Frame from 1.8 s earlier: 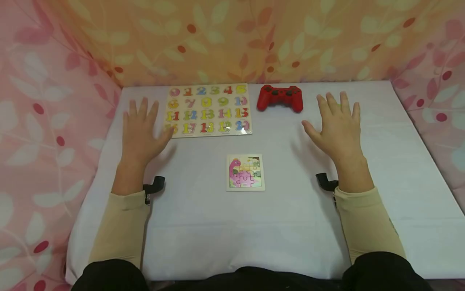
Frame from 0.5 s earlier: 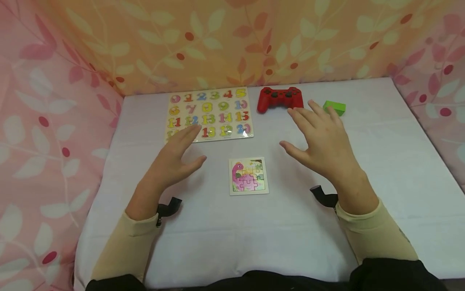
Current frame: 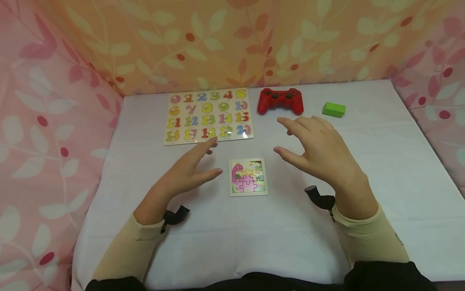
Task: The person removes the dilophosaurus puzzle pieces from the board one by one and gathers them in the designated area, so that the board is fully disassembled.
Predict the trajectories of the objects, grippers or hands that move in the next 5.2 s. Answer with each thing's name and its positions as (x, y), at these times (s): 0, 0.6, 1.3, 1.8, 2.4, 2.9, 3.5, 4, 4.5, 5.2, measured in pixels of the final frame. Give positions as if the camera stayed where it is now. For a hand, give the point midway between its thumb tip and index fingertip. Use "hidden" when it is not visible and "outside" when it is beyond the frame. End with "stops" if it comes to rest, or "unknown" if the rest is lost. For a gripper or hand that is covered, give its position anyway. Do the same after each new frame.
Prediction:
left hand: (219, 155) (229, 169) (232, 182) (231, 181) (230, 178) stops
right hand: (277, 136) (246, 156) (236, 170) (236, 171) (237, 171) (237, 170) (236, 169) (237, 167) stops

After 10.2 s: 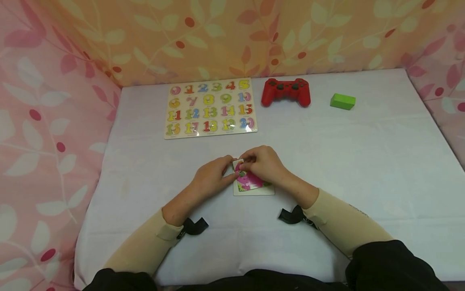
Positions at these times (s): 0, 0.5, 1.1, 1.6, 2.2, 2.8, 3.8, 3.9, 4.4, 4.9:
pink dinosaur head puzzle piece: (239, 165) (242, 157) (245, 149) (270, 142) (284, 142) (285, 151) hidden hidden hidden hidden
right hand: (238, 164) (240, 158) (245, 148) (271, 142) (285, 142) (287, 149) (263, 160) (262, 163) (258, 166) (251, 164)

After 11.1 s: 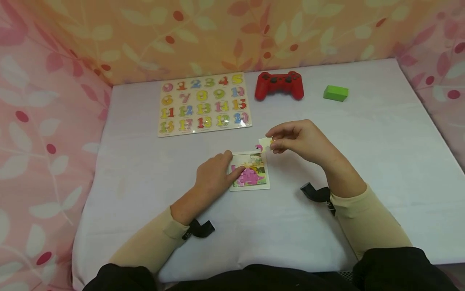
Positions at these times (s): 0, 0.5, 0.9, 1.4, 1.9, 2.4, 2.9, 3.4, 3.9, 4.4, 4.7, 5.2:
pale puzzle piece with pink tab: (265, 144) (292, 137) (296, 141) stops
right hand: (268, 142) (295, 137) (299, 140) (298, 141) (288, 134) (255, 158) (252, 162) (252, 163) (255, 163) (255, 162) (256, 164) (259, 168)

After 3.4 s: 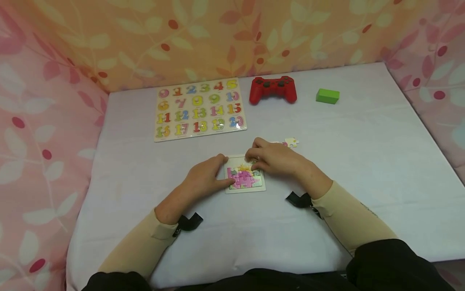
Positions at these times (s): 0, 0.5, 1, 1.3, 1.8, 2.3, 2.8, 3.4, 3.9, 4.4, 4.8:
green foliage corner puzzle piece: (254, 162) (254, 162) (254, 163) (256, 165) (257, 166) (256, 167) (260, 162) (290, 139) (307, 139) stops
right hand: (247, 166) (251, 165) (250, 165) (252, 166) (254, 170) (255, 169) (257, 157) (292, 136) (309, 136) (310, 137) (311, 131)

